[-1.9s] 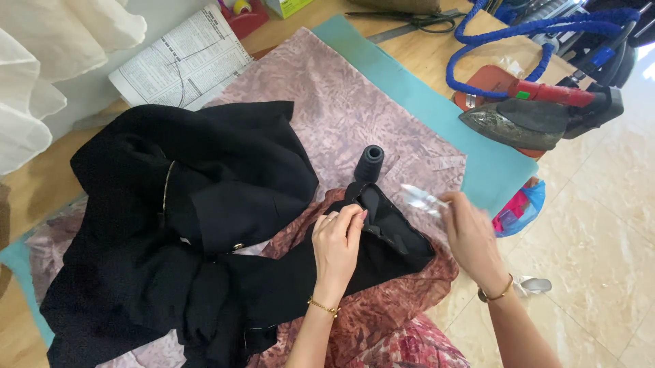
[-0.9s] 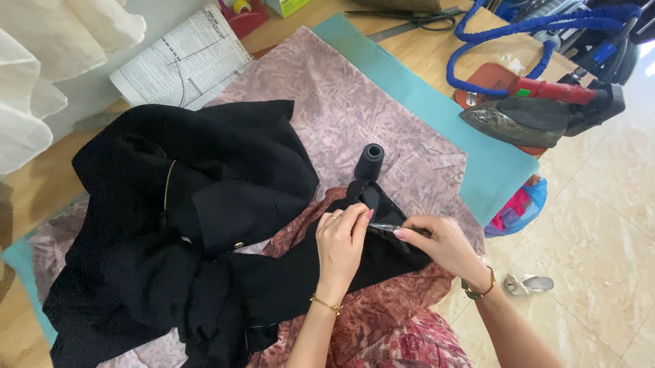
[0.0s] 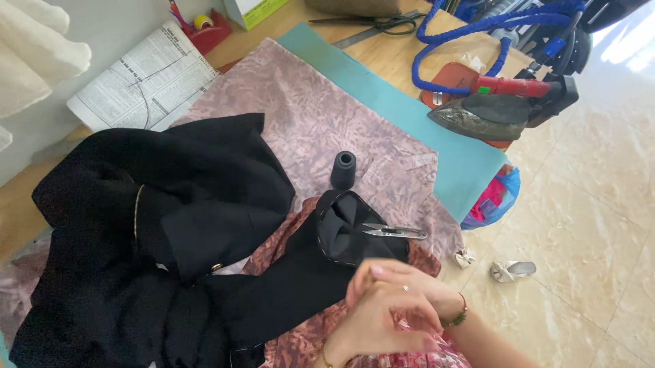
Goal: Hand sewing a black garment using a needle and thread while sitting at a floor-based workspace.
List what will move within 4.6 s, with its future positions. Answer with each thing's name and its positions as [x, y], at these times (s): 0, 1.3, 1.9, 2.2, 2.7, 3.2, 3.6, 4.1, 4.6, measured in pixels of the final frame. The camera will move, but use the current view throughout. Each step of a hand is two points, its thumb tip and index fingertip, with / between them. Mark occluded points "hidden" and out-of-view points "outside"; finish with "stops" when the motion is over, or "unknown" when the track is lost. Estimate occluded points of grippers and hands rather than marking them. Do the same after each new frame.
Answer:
sewing needle: hidden hidden hidden hidden hidden [172, 243] [155, 247] [264, 231] [383, 215]
length of black thread: hidden hidden [415, 210] [417, 211] [426, 193] [462, 169] [459, 175] [435, 183] [405, 193]
left hand: [422, 326]/[422, 315] [385, 241]/[383, 229] [381, 240]/[376, 243] [397, 227]/[390, 204] [338, 242]/[345, 245] [192, 256]/[202, 255] [162, 253]/[164, 252] [150, 259]/[149, 257] [390, 227]/[386, 202]
right hand: [374, 260]/[363, 277] [401, 226]/[403, 224] [443, 192]/[445, 187] [436, 198]/[437, 197] [490, 163]/[484, 170] [562, 141]/[554, 148] [568, 148]/[558, 152] [554, 144]/[545, 156] [437, 156]/[427, 165]

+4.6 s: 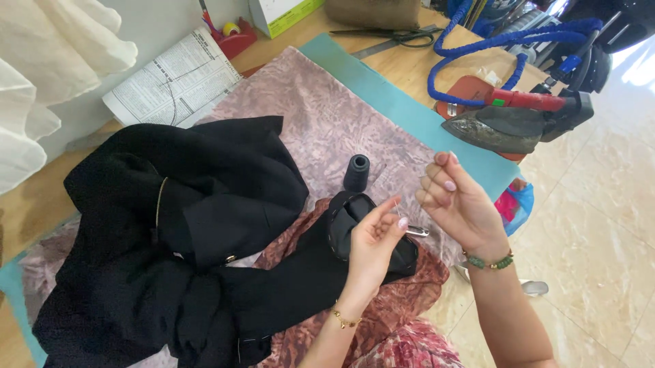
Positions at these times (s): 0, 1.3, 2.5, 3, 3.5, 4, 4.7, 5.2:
length of black thread: [420, 190] [405, 194] [371, 221] hidden hidden hidden hidden hidden
left hand: [404, 223]/[400, 200] [395, 230]/[396, 225] [359, 224]/[358, 224] [373, 228]/[374, 220] stops
right hand: [453, 155]/[443, 163] [421, 166]/[414, 168] [386, 228]/[385, 220] [381, 225]/[378, 215] [377, 227]/[376, 219] stops

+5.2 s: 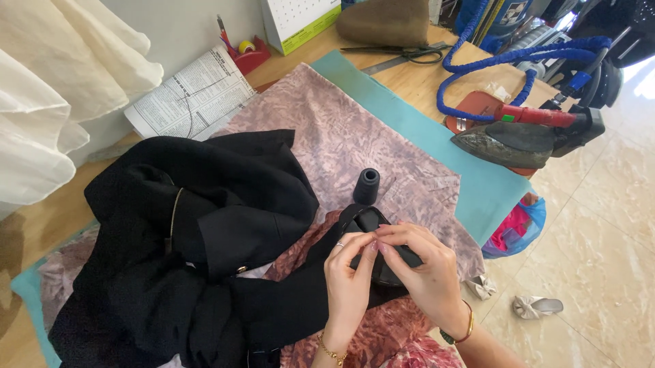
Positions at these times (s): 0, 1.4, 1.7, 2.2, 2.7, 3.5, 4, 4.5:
length of black thread: hidden hidden hidden hidden hidden hidden [352, 233] [332, 218]
left hand: [375, 243]/[376, 236] [375, 244]/[375, 236] [374, 244]/[373, 237] [374, 246]/[374, 237] [373, 245]/[374, 237] [367, 245]/[369, 241] [308, 221]/[318, 221] [217, 230]/[216, 240]
right hand: [385, 247]/[384, 240] [385, 248]/[384, 239] [384, 248]/[384, 239] [384, 249]/[383, 239] [386, 245]/[384, 236] [402, 218]/[392, 222] [395, 242]/[393, 249] [447, 207]/[446, 207]

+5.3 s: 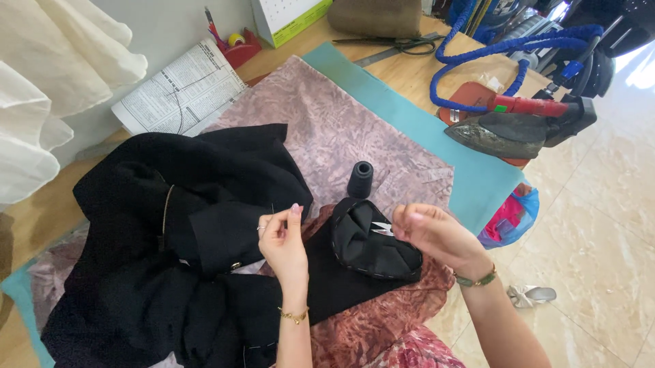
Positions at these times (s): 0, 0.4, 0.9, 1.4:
sewing needle: [286, 223] [282, 221] [265, 231] hidden
length of black thread: [350, 209] [376, 202] [382, 198] hidden
left hand: [301, 208]/[301, 215] [303, 221]/[299, 228] [282, 234]/[278, 243] [378, 212]/[370, 186]
right hand: [412, 216]/[408, 227] [436, 188]/[430, 193] [460, 175]/[453, 178] [396, 200]/[382, 202]

